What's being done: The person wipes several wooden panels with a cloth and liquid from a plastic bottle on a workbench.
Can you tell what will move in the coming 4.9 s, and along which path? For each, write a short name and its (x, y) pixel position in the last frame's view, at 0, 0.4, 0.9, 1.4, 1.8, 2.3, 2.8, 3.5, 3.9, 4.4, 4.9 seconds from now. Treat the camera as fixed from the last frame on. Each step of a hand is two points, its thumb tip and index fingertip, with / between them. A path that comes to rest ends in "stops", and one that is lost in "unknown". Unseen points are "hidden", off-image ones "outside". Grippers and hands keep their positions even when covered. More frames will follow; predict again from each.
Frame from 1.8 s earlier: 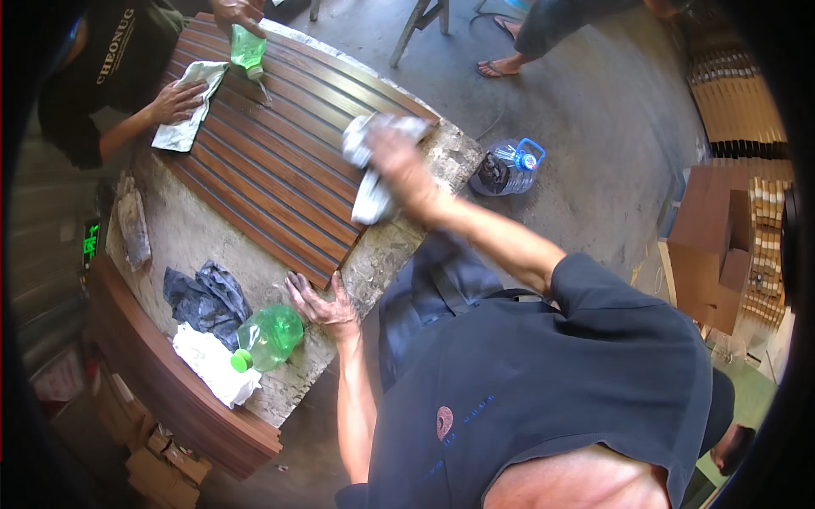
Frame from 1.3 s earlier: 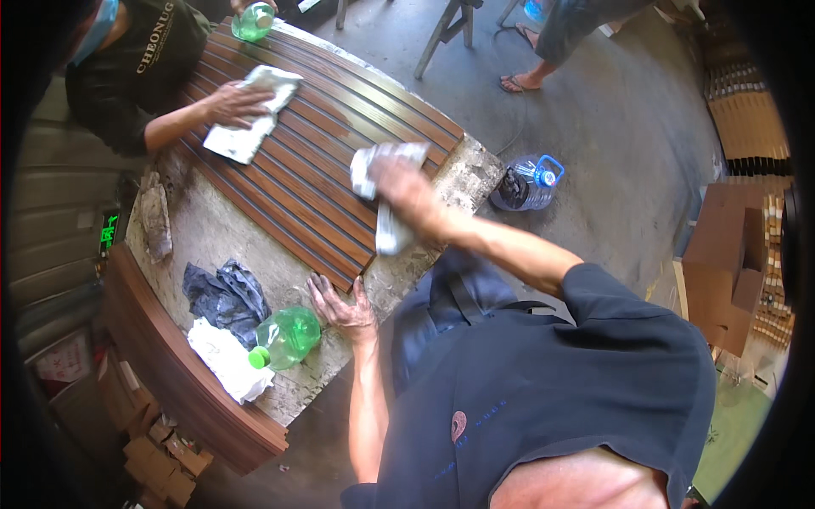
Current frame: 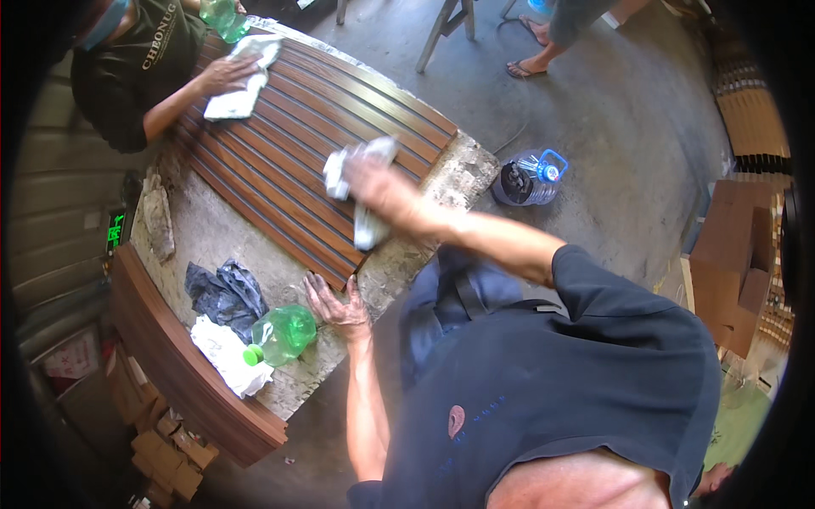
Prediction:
stained white wiping cloth: (360, 181) (439, 237) (467, 258) (468, 273) (467, 269) (483, 226) (345, 231) (426, 146) (410, 177) (435, 134) (365, 187)
green plastic bottle with green cap: (281, 335) (281, 335) (294, 295) (350, 261) (372, 209) (353, 249) (268, 297) (267, 323) (269, 326) (263, 315) (263, 315)
left hand: (353, 273)/(314, 269) (319, 351)/(301, 359) (303, 301)/(279, 298) (329, 268)/(318, 254) (347, 204)/(341, 189) (323, 261)/(319, 245) (279, 303)/(261, 295) (282, 320)/(264, 318) (278, 323)/(262, 322) (351, 320)/(328, 314) (345, 255)/(318, 246)
right hand: (377, 186)/(354, 169) (430, 221)/(422, 222) (462, 240)/(450, 240) (463, 254)/(455, 259) (462, 250)/(450, 251) (492, 204)/(478, 200) (346, 242)/(328, 233) (420, 164)/(407, 124) (411, 192)/(397, 160) (428, 154)/(412, 128) (370, 200)/(350, 194)

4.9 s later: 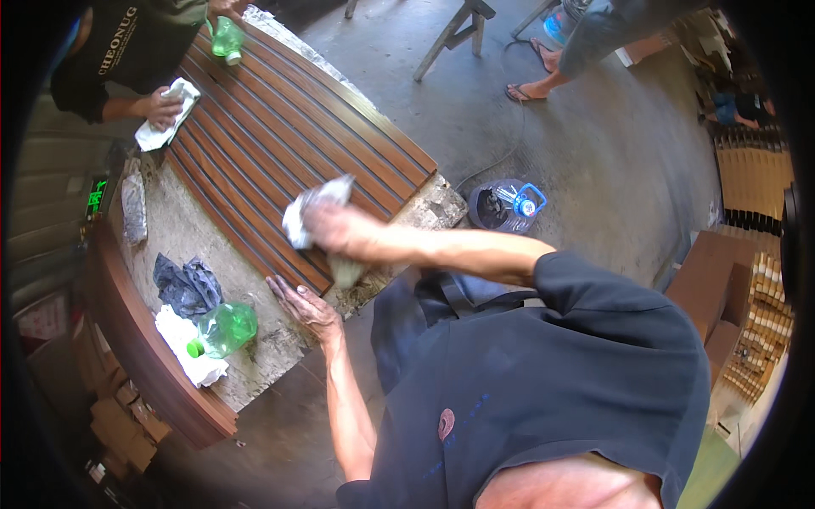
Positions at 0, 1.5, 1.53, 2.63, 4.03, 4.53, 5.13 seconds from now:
stained white wiping cloth: (322, 221) (299, 111) (296, 101) (311, 133) (352, 151) (370, 263) (322, 292)
left hand: (300, 285)/(276, 273) (291, 289)/(272, 279) (292, 290)/(273, 280) (293, 297)/(273, 288) (295, 303)/(276, 294) (290, 292)/(268, 280) (295, 284)/(275, 266)
right hand: (326, 234)/(307, 228) (294, 142)/(280, 114) (291, 156)/(276, 131) (321, 134)/(307, 118) (365, 152)/(340, 131) (369, 259)/(350, 254) (329, 301)/(319, 279)

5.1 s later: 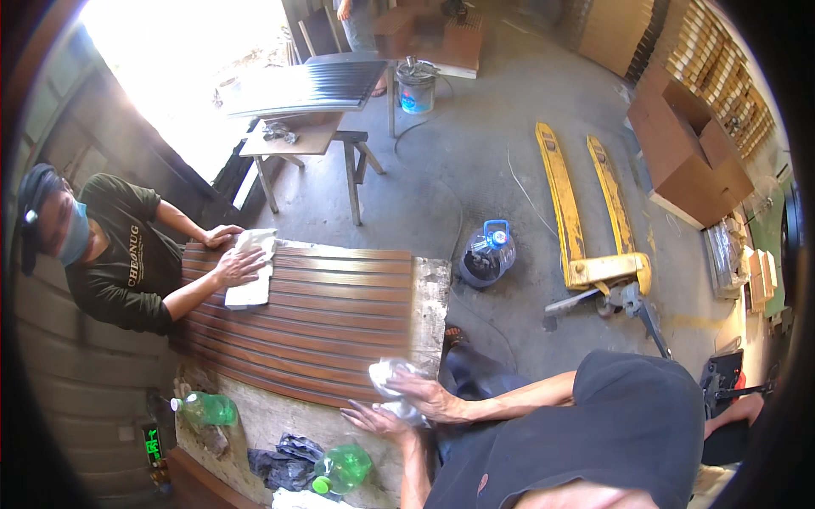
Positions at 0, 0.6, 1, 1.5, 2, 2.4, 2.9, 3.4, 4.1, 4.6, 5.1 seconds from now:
stained white wiping cloth: (397, 387) (334, 362) (283, 349) (284, 354) (349, 360) (322, 334) (326, 305) (351, 288) (455, 252) (394, 304) (407, 371)
left hand: (373, 403)/(348, 399) (377, 397)/(348, 398) (373, 404)/(348, 405) (371, 404)/(355, 404) (374, 405)/(353, 407) (368, 403)/(349, 403) (368, 403)/(348, 401) (368, 402)/(348, 403) (367, 404)/(345, 405) (397, 405)/(380, 409) (401, 401)/(384, 404)
right hand: (408, 392)/(389, 377) (351, 371)/(330, 359) (297, 370)/(281, 363) (301, 372)/(291, 372) (359, 361)/(338, 359) (331, 347)/(310, 339) (338, 311)/(321, 306) (361, 293)/(344, 280) (456, 238)/(438, 234) (405, 291)/(382, 293) (401, 372)/(384, 378)

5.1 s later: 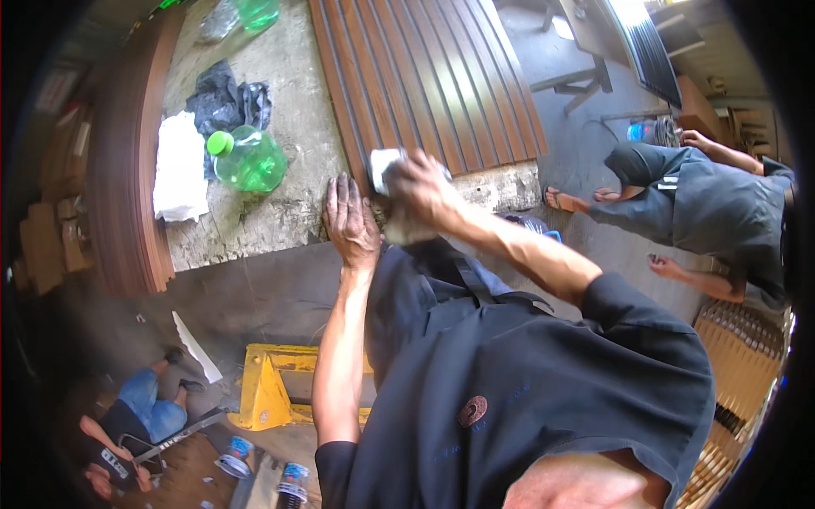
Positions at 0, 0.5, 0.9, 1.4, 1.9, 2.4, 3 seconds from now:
stained white wiping cloth: (401, 188) (386, 179) (393, 195) (409, 199) (403, 183) (421, 175) (466, 109)
left hand: (364, 194)/(353, 175) (366, 195)/(355, 175) (366, 199)/(355, 180) (369, 196)/(357, 178) (364, 181)/(343, 163) (365, 167)/(344, 147) (365, 162)/(346, 140)
right hand: (397, 182)/(385, 165) (382, 183)/(366, 168) (393, 199)/(376, 190) (406, 195)/(394, 183) (410, 181)/(394, 163) (429, 171)/(416, 155) (468, 115)/(463, 90)

